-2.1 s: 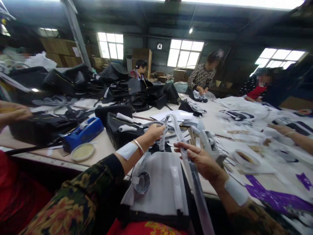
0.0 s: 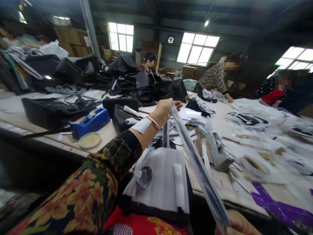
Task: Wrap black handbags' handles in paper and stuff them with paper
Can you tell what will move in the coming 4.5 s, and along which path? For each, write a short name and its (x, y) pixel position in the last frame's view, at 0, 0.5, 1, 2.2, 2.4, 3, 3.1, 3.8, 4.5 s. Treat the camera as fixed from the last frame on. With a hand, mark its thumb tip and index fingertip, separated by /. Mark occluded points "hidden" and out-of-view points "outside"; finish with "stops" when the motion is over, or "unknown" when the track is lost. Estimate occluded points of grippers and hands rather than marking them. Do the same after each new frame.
plastic-wrapped black strap: hidden (184, 149) (177, 148) (175, 148) (175, 149) (177, 147) (178, 148) (175, 147) (177, 153)

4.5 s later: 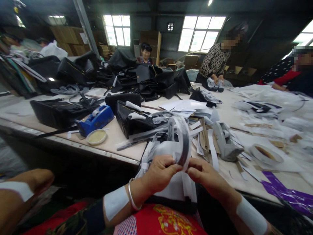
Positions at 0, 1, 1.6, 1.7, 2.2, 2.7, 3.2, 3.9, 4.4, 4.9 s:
black handbag with white wrapping: (167, 178) (167, 178) (167, 178) (167, 178) (167, 178) (167, 178) (167, 178) (166, 172) (158, 168) (160, 166)
plastic-wrapped black strap: (181, 144) (181, 149) (180, 157) (177, 159) (173, 149) (174, 149) (173, 148) (174, 155) (171, 163) (172, 158)
left hand: (184, 166)/(182, 174) (185, 171)/(186, 175) (181, 171)/(183, 176) (179, 171)/(181, 175) (177, 154)/(171, 160) (179, 156)/(179, 160) (176, 153)/(175, 160) (177, 158)/(177, 167) (177, 167)/(177, 174) (180, 163)/(177, 172)
right hand: (184, 169)/(182, 173) (186, 160)/(185, 167) (188, 156)/(185, 167) (182, 158)/(183, 165) (179, 159)/(182, 166) (177, 148)/(180, 152) (190, 159)/(191, 163) (184, 173)/(191, 185) (174, 170)/(173, 182) (215, 158)/(217, 153)

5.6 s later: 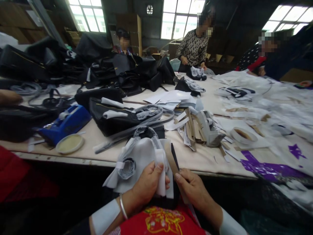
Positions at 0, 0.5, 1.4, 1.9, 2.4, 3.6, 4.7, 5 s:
black handbag with white wrapping: (144, 166) (139, 169) (141, 168) (144, 167) (151, 166) (138, 171) (133, 175) (132, 175)
brown and white paper strip: (172, 160) (173, 162) (190, 180) (191, 186) (191, 180) (170, 163) (168, 162) (167, 163)
left hand: (164, 162)/(164, 169) (162, 163)/(165, 167) (162, 163)/(167, 169) (162, 163)/(166, 169) (162, 164)/(167, 171) (164, 165)/(166, 173) (164, 169)/(165, 172) (162, 169)/(164, 173)
right hand: (176, 175)/(180, 187) (171, 173)/(176, 182) (187, 150)/(183, 156) (178, 160)/(176, 152) (176, 163)/(171, 161) (162, 159)/(163, 163) (166, 162)/(166, 166) (160, 162)/(160, 165)

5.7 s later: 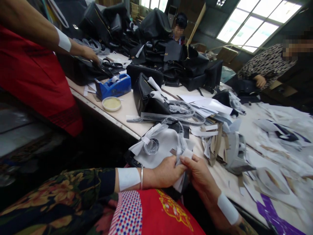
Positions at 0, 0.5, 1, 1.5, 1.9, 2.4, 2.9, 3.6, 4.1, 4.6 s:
brown and white paper strip: (175, 153) (176, 156) (178, 160) (177, 156) (187, 169) (186, 166) (178, 158) (177, 158) (182, 164) (183, 166)
left hand: (187, 166)/(189, 165) (190, 168)/(187, 168) (188, 166)/(183, 172) (186, 167)/(182, 169) (185, 165)/(182, 170) (189, 166)/(183, 172) (183, 168)/(180, 176) (183, 167)/(181, 175) (185, 163)/(181, 173) (188, 166)/(181, 178)
right hand: (180, 158)/(178, 155) (185, 158)/(182, 158) (190, 157)/(189, 155) (185, 152)/(184, 154) (191, 171)/(188, 170) (188, 164)/(190, 173) (179, 157)/(178, 151) (180, 151)/(177, 153) (200, 173)/(192, 163) (188, 167)/(184, 170)

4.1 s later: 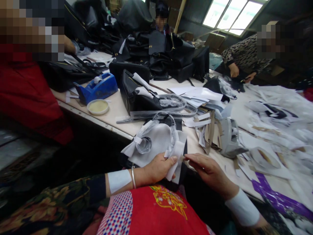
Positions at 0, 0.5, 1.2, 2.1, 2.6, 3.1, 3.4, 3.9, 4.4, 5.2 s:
brown and white paper strip: (176, 157) (177, 160) (172, 159) (168, 155) (169, 159) (168, 159) (171, 162) (173, 159) stops
left hand: (178, 157)/(176, 167) (181, 159)/(176, 172) (176, 160)/(173, 167) (178, 160)/(177, 165) (177, 160)/(175, 170) (174, 162)/(173, 170) (176, 166)/(176, 169) (178, 163)/(176, 166) (182, 161)/(176, 163) (182, 160)/(177, 164)
right hand: (194, 164)/(186, 156) (182, 160)/(178, 163) (180, 169)/(175, 172) (171, 154)/(165, 145) (173, 157)/(174, 158) (169, 161)/(171, 163) (179, 167)/(171, 160) (192, 169)/(189, 161) unknown

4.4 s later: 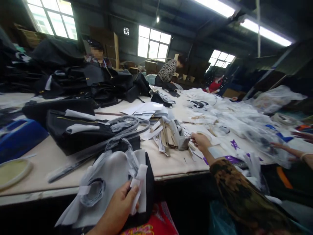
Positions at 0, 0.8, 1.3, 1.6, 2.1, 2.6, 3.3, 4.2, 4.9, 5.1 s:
plastic-wrapped black strap: (133, 173) (131, 175) (131, 175) (130, 175) (131, 175) (130, 175) (130, 176) (127, 174) (129, 179) (129, 178)
left hand: (141, 184)/(141, 188) (140, 183)/(141, 189) (137, 187)/(140, 188) (137, 188)/(140, 189) (138, 189)/(140, 189) (137, 187)/(140, 189) (138, 188)/(140, 190) (133, 184)/(133, 193) (139, 181)/(137, 179) (141, 181)/(139, 179)

